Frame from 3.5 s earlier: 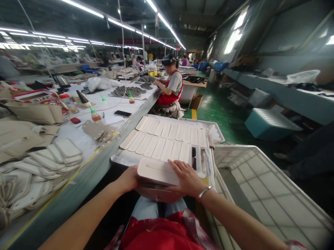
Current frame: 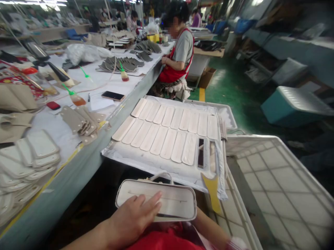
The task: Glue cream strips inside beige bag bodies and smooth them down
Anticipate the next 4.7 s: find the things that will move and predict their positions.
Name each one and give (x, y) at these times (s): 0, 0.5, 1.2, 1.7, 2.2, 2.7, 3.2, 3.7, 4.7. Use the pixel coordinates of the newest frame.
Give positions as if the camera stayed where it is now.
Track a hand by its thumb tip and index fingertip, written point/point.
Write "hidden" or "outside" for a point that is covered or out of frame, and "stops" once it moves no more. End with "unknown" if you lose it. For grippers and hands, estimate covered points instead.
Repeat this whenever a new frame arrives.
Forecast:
beige bag body with handle: (158, 206) (159, 219) (162, 218) (154, 216) (155, 218) (155, 215) (154, 210) (156, 213) (153, 204)
left hand: (150, 218)/(163, 208) (148, 222)/(152, 212) (145, 221)/(149, 216) (115, 190)/(114, 183) (128, 185)/(132, 174) (133, 179)/(130, 183) (123, 180)/(122, 184) (119, 199)/(118, 195) (116, 200)/(121, 178)

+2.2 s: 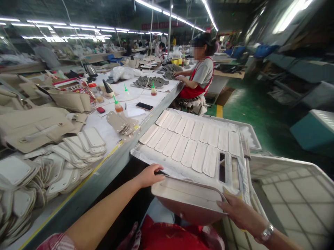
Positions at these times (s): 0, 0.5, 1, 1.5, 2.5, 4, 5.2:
beige bag body with handle: (190, 208) (189, 206) (188, 202) (190, 204) (186, 198) (188, 196) (187, 204)
cream oblong strip: (188, 193) (187, 193) (187, 194) (189, 194) (186, 192) (160, 185) (186, 196)
left hand: (164, 178)/(165, 170) (166, 174)/(163, 178) (159, 173)/(157, 176) (156, 187)/(152, 186) (156, 187)/(154, 173) (159, 181)/(158, 178) (156, 184)/(152, 191)
right hand: (214, 200)/(212, 202) (215, 198)/(207, 193) (213, 197)/(207, 192) (213, 196)/(206, 190) unknown

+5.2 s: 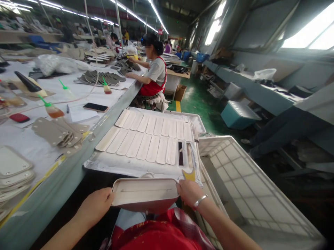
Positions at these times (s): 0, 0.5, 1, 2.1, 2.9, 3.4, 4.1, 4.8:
beige bag body with handle: (146, 199) (146, 194) (148, 193) (148, 193) (150, 193) stops
left hand: (113, 192)/(108, 202) (113, 189)/(106, 200) (114, 186)/(109, 195) (113, 186)/(112, 196) (116, 186)/(112, 195) (115, 188)/(111, 196) (111, 182)/(109, 195) (115, 186)/(110, 193)

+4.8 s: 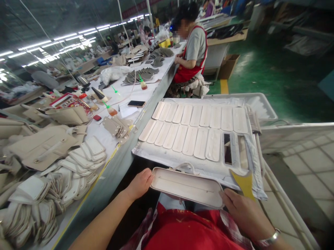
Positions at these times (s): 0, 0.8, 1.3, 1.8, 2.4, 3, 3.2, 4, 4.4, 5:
beige bag body with handle: (187, 190) (187, 191) (192, 192) (180, 189) (180, 190) (178, 190) (183, 190) (185, 191) (186, 195) (186, 190)
cream oblong strip: (187, 188) (187, 189) (192, 191) (179, 188) (179, 189) (177, 188) (183, 189) (186, 192) (186, 196) (186, 192)
left hand: (153, 176)/(149, 181) (155, 175)/(149, 179) (179, 190)/(175, 185) (208, 206)/(216, 197) (212, 219)/(216, 196) (213, 229)/(214, 193) (153, 174)/(153, 175) (192, 180)/(196, 180) (194, 184)/(201, 187) (191, 183)/(199, 185)
right hand: (220, 194)/(226, 204) (219, 193)/(224, 203) (224, 192)/(227, 204) (222, 190)/(228, 202) (226, 191)/(227, 201) (213, 192)/(223, 201) (213, 191)/(223, 201) (212, 183)/(210, 182) (212, 188)/(208, 188) (206, 183)/(206, 182)

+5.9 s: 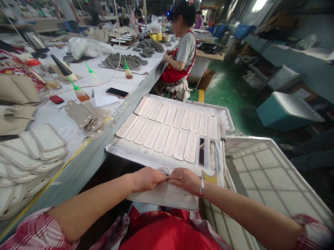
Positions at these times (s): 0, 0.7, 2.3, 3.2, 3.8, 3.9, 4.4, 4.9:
beige bag body with handle: (163, 193) (162, 194) (167, 193) (164, 202) (163, 195) (163, 196) (161, 194) (162, 196)
right hand: (170, 181)/(171, 186) (161, 181)/(155, 179) (181, 177)/(175, 176) (160, 188)/(151, 183) (157, 177)/(152, 177) (145, 176)/(142, 177) (161, 181)/(156, 174) (192, 216)/(189, 216)

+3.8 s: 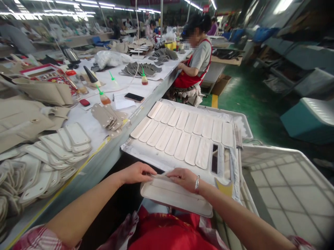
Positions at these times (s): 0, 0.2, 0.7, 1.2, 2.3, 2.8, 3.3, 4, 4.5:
beige bag body with handle: (176, 196) (176, 197) (175, 195) (176, 197) (175, 194) (174, 192) (174, 192) (173, 192) (172, 188)
cream oblong strip: (176, 195) (176, 197) (175, 195) (176, 197) (175, 193) (174, 191) (174, 191) (173, 190) (172, 187)
left hand: (152, 181)/(158, 175) (150, 179)/(154, 173) (158, 185)/(163, 178) (186, 214)/(186, 214) (185, 204)/(184, 206) (181, 201)/(184, 194) (166, 195)/(165, 198) (146, 188)/(145, 190) (143, 185)/(144, 187)
right hand: (170, 178)/(165, 177) (159, 176)/(156, 177) (174, 182)/(170, 175) (206, 222)/(203, 220) (197, 208)/(192, 215) (188, 202)/(182, 207) (179, 200)/(173, 204) (161, 193)/(156, 200) unknown

